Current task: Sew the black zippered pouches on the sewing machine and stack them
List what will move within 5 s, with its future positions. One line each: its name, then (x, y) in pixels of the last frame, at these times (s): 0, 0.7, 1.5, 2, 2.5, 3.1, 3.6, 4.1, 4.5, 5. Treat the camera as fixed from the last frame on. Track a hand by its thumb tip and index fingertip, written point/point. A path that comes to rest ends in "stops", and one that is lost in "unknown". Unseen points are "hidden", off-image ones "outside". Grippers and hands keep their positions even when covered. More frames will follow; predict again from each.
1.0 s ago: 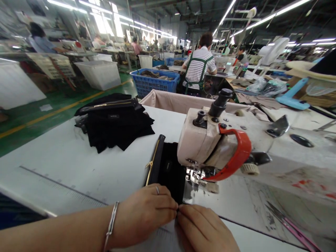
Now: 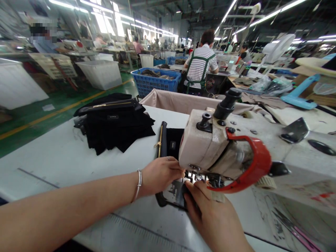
black pouch with gold zipper: (172, 148) (168, 146) (152, 192) (153, 179) (156, 164) (162, 157) (156, 165) (160, 155) stops
left hand: (182, 175)/(185, 179) (183, 177)/(184, 180) (177, 236)/(186, 212) (177, 215)/(187, 200) (181, 193)/(186, 184) (177, 186)/(181, 183) (185, 192)/(187, 193) (186, 178)/(183, 185) (186, 178)/(184, 182) (185, 179)/(186, 181)
right hand: (192, 195)/(186, 185) (191, 195)/(186, 185) (200, 207)/(186, 200) (197, 206)/(184, 194) (200, 200)/(189, 183) (202, 189)/(203, 192) (194, 199)/(186, 193) (196, 188)/(189, 183) (196, 186)/(189, 182) (194, 186)/(188, 182)

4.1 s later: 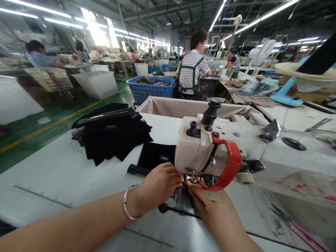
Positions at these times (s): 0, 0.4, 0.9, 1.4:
black pouch with gold zipper: (159, 161) (159, 161) (160, 160) (153, 173)
left hand: (185, 182)/(183, 189) (185, 182)/(184, 186) (185, 182)/(185, 185) (178, 216)/(176, 193)

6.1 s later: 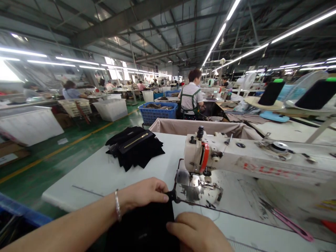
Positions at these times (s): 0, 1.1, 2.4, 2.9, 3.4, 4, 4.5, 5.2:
black pouch with gold zipper: (144, 228) (169, 182) (170, 182) (170, 180) (172, 171) stops
left hand: (170, 199)/(167, 201) (186, 187)/(194, 185) (185, 197)/(193, 193) (188, 203)/(195, 197) (189, 192)/(194, 188) (192, 190)/(192, 193) stops

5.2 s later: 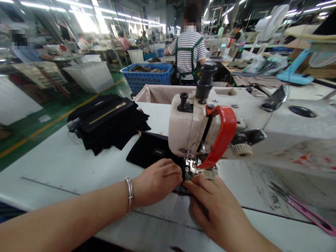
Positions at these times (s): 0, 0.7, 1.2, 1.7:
black pouch with gold zipper: (158, 155) (158, 155) (158, 152) (160, 143)
left hand: (183, 181)/(183, 183) (180, 179)/(184, 181) (180, 176)/(186, 178) (180, 161)/(183, 165)
right hand: (197, 199)/(183, 187) (201, 197)/(186, 184) (197, 193)/(182, 178) (196, 182)/(186, 168)

